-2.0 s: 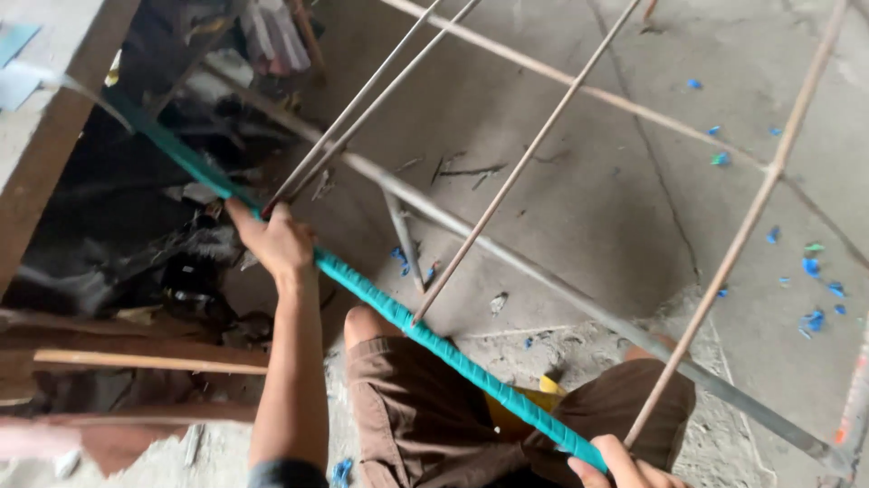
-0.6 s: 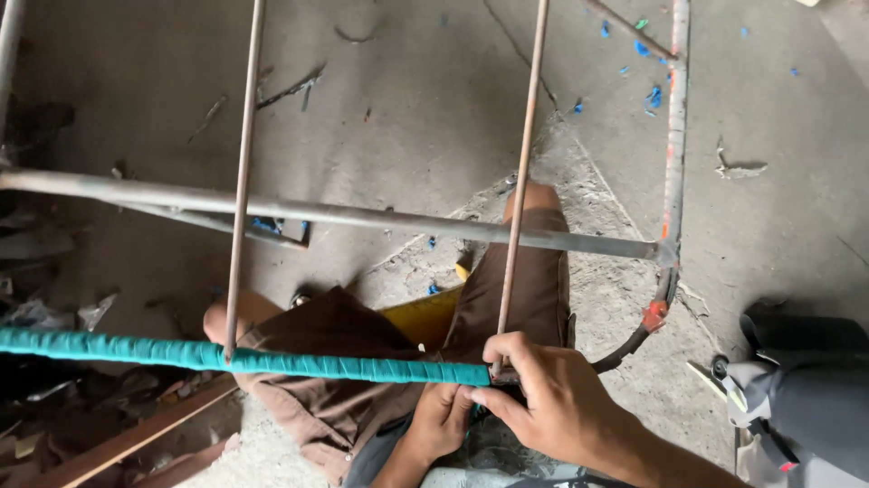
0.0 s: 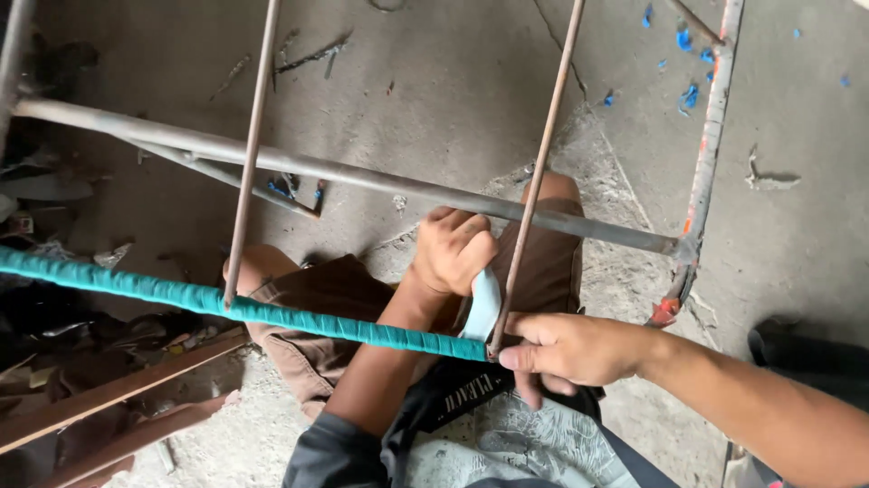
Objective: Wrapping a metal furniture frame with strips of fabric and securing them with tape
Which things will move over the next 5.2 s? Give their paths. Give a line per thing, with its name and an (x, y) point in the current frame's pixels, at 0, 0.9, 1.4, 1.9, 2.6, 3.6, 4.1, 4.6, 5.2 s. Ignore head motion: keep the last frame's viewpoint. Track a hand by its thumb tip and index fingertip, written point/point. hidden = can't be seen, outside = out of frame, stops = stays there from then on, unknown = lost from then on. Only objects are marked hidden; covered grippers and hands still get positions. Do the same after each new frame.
short teal fabric strip: (482, 306) (483, 332) (494, 337) (509, 354) (480, 321) (502, 387) (531, 318) (545, 328) (505, 376)
yellow plastic chair: (427, 297) (427, 297) (418, 321) (412, 340) (414, 370) stops
left hand: (483, 246)/(472, 258) (287, 396)/(271, 389) unknown
right hand: (502, 362)/(502, 372) (499, 365)/(524, 392) (510, 371)/(509, 392) (538, 392)/(534, 406) (504, 355)/(524, 374) (513, 349)/(531, 362) (512, 352)/(524, 372) (526, 346)/(541, 365) (576, 397)/(563, 368)

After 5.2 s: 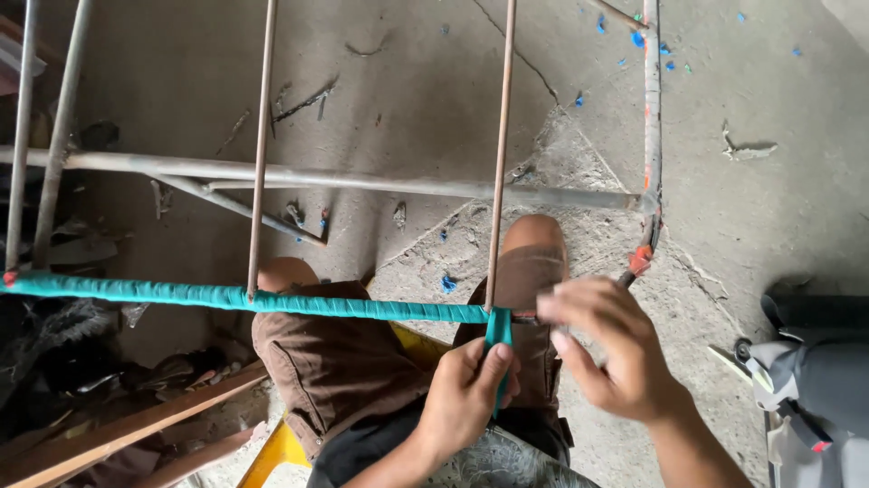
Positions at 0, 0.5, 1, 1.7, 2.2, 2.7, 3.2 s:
short teal fabric strip: (500, 335) (493, 315) (515, 282) (505, 322) (507, 329) (515, 333) (515, 308)
left hand: (508, 345)/(512, 373) (507, 288)/(492, 311) (509, 260)/(507, 239) (509, 336)/(520, 361) (515, 348)/(521, 386) (526, 357)/(532, 383) (513, 298)/(487, 294)
right hand: (560, 334)/(544, 308) (502, 314)/(530, 330) (506, 302)/(530, 335) (535, 315)/(519, 290) (530, 309)/(561, 328) (530, 307)/(558, 325) (522, 313)/(531, 341)

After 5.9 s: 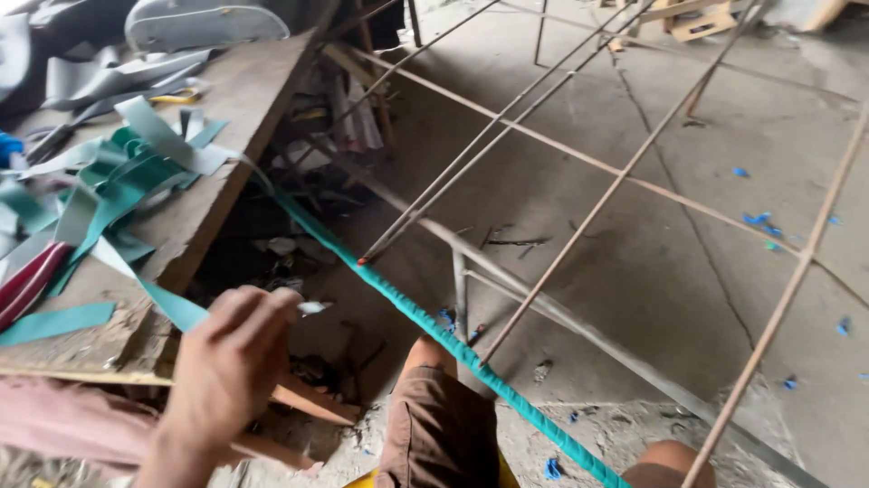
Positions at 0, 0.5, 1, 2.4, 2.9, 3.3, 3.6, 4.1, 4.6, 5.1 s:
long teal fabric strip: (174, 306) (52, 389) (371, 391) outside outside outside outside outside outside outside
left hand: (272, 322)/(294, 303) (253, 475)/(265, 411) outside outside outside outside outside outside outside outside

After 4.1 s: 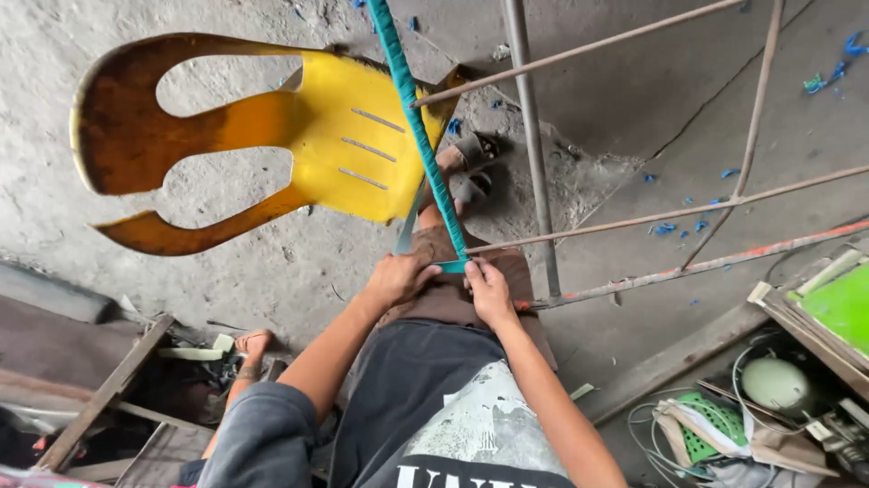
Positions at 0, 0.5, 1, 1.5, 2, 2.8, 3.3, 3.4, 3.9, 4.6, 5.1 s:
long teal fabric strip: (432, 264) (470, 255) (488, 220) (476, 264) (461, 258) (471, 258) (480, 247) (483, 249) (436, 236) (456, 236) (443, 238)
left hand: (442, 268)/(426, 274) (450, 240)/(442, 235) (471, 258)/(464, 257) (485, 280)/(460, 301) (454, 304)/(461, 287) (469, 277)/(459, 265) (415, 276)/(382, 257) (466, 266)/(434, 224) (443, 266)/(410, 221) (484, 220)/(479, 218) (425, 264)/(430, 257)
right hand: (470, 264)/(463, 272) (465, 263)/(462, 281) (448, 270)/(469, 241) (467, 265)/(467, 271) (473, 268)/(465, 264) (474, 270)/(470, 255) (469, 264)/(465, 274) (470, 265)/(464, 276) (471, 270)/(466, 253) (476, 264)/(470, 258) (470, 272)/(467, 259)

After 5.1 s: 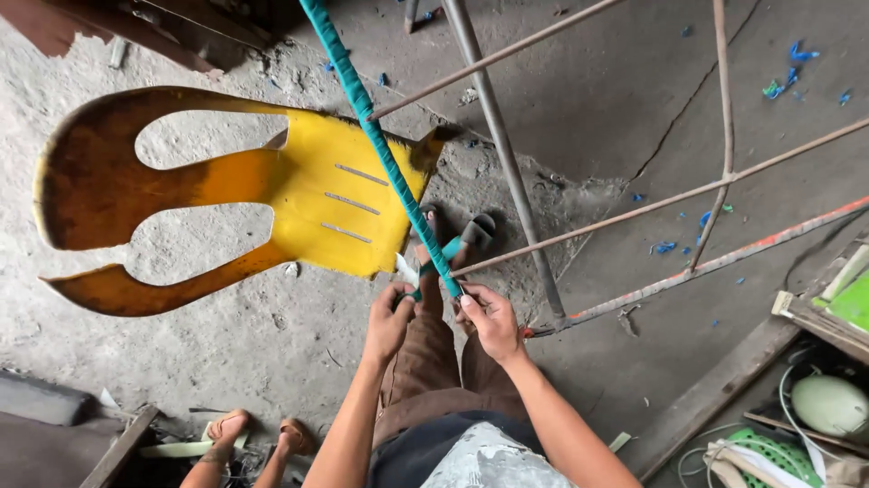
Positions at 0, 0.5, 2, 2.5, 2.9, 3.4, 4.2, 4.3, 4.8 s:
long teal fabric strip: (429, 268) (432, 313) (470, 259) (458, 253) (484, 263) (410, 327) (435, 301) (455, 286) (477, 285)
left hand: (412, 300)/(417, 292) (425, 306)/(434, 292) (476, 252)/(474, 246) (505, 295)/(476, 290) (469, 292)/(461, 300) (320, 351)/(295, 337) (424, 309)/(409, 328) (453, 281)/(445, 290) (438, 269)/(439, 288)
right hand: (462, 301)/(457, 288) (477, 284)/(471, 287) (455, 292)/(457, 311) (456, 303)/(455, 304) (468, 303)/(462, 304) (471, 306)/(460, 285) (469, 297)/(469, 279) (468, 297)/(468, 282) (490, 344)/(508, 345)

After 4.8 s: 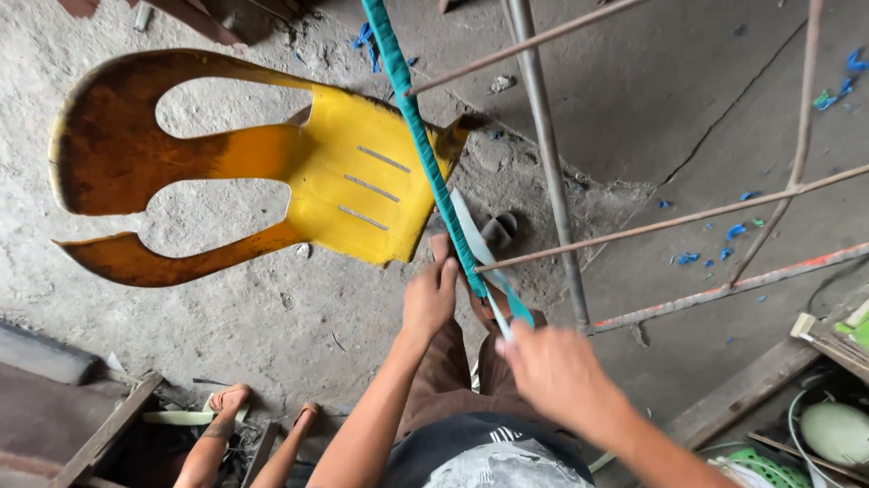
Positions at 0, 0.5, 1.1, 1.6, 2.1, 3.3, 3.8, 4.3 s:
long teal fabric strip: (492, 282) (411, 394) (512, 285) (489, 267) (459, 410) (459, 357) (522, 277) (543, 306)
left hand: (452, 262)/(451, 281) (427, 330)/(424, 349) (531, 277)/(518, 276) (506, 309)/(507, 286) (428, 322)/(420, 353) (442, 343)/(440, 378) (529, 259)/(536, 264) (450, 305)/(460, 326)
right hand: (501, 345)/(520, 346) (483, 308)/(483, 291) (491, 300)/(489, 313) (495, 313)/(491, 323) (482, 302)/(474, 298) (491, 299)/(469, 294) (504, 284)/(481, 297) (519, 312)/(511, 325)

